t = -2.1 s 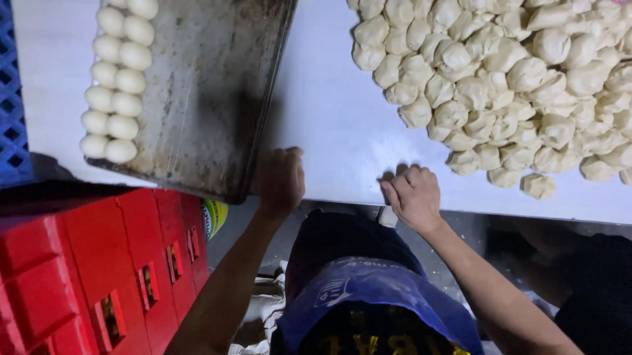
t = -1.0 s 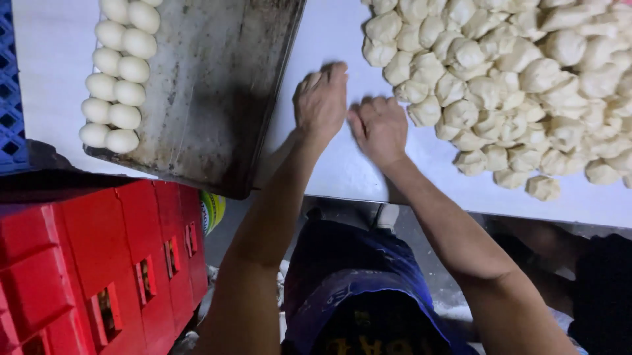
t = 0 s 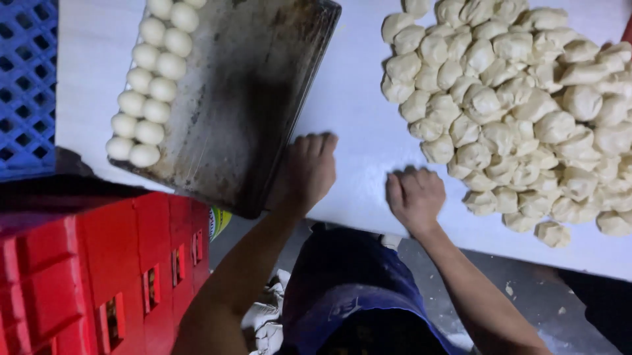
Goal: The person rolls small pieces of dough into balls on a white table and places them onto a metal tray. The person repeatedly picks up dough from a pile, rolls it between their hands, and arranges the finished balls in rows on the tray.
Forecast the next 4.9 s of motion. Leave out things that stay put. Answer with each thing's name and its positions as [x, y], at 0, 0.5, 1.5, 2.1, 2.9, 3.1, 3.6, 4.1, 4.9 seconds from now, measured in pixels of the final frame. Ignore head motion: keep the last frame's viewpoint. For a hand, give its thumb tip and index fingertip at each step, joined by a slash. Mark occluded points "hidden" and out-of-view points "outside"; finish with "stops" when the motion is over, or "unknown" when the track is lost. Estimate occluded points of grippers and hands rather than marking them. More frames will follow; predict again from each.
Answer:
smooth dough ball: hidden hidden hidden hidden hidden hidden hidden [270, 94] outside
left hand: [330, 149]/[333, 137] [323, 171]/[329, 158] [371, 117]/[371, 107] [368, 126]/[370, 118] [346, 150]/[349, 144] [343, 152]/[348, 146] [355, 153]/[350, 151] outside outside
right hand: [391, 178]/[400, 184] [390, 209]/[399, 207] [370, 143]/[387, 150] [373, 141]/[388, 149] [388, 203]/[399, 202] [410, 201]/[415, 202] [360, 182]/[367, 177] [276, 107]/[287, 88] outside

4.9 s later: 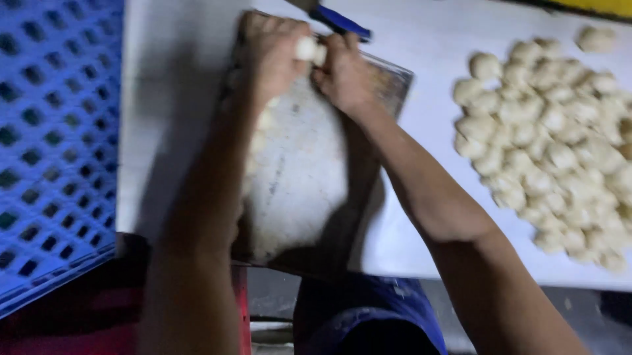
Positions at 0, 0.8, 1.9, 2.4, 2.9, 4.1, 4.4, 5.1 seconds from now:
smooth dough ball: [320, 55] [331, 65] stops
left hand: [303, 60]/[309, 38] [481, 134]/[491, 117] [446, 244]/[435, 240] [455, 195]/[450, 183] [420, 223]/[417, 215] [455, 213]/[449, 215] [417, 237]/[415, 224] [409, 249]/[408, 238]
right hand: [318, 73]/[323, 44] [520, 162]/[538, 157] [441, 227]/[451, 226] [456, 197]/[465, 199] [480, 242]/[488, 241] [461, 231]/[469, 230] [481, 251]/[487, 249] [488, 265]/[491, 266]

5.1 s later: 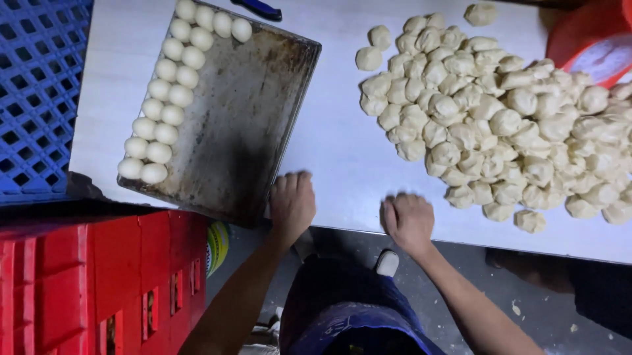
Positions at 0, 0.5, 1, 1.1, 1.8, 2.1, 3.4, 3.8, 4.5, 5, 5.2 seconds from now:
left hand: [308, 184]/[307, 174] [333, 172]/[332, 163] [347, 131]/[345, 123] [341, 150]/[340, 142] [327, 175]/[330, 167] [333, 143]/[335, 130] [335, 141]/[336, 134] [323, 160]/[326, 151] [333, 173]/[334, 163] [346, 198]/[348, 187] [293, 177]/[298, 171]
right hand: [384, 203]/[391, 207] [352, 195]/[362, 195] [352, 148]/[362, 155] [349, 172]/[359, 172] [359, 194]/[364, 192] [359, 154]/[370, 160] [366, 155]/[376, 162] [376, 195]/[385, 197] [370, 200]/[380, 199] [358, 180]/[363, 181] [377, 218]/[373, 207]

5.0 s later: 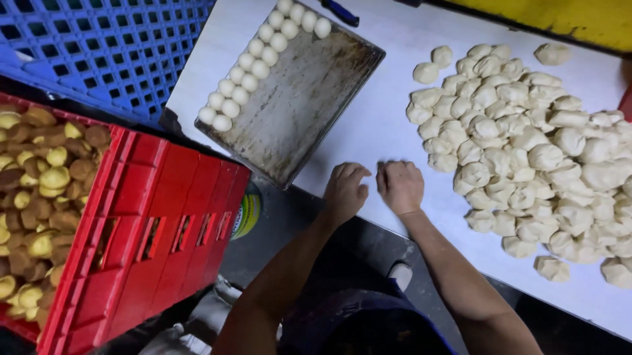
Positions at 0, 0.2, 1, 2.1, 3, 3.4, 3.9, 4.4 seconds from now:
smooth dough ball: hidden [327, 154] [300, 28] [300, 34] [300, 34] [300, 34] [300, 34] hidden
small rough dough piece: [441, 56] [441, 56] [441, 56] [441, 56] [358, 166] [353, 168] [426, 161] [456, 171]
small rough dough piece: [426, 73] [426, 73] [426, 73] hidden hidden [415, 210] [452, 196] [472, 199]
left hand: [365, 183]/[370, 174] [325, 152]/[331, 148] [294, 32]/[293, 9] [386, 43]/[395, 31] [371, 169]/[362, 162] [358, 167]/[360, 163] [437, 183]/[434, 151] [612, 333]/[602, 327]
right hand: [381, 172]/[385, 174] [387, 208]/[386, 196] [302, 45]/[309, 19] [364, 144]/[374, 136] [402, 202]/[410, 198] [402, 214]/[407, 202] [439, 214]/[463, 196] outside

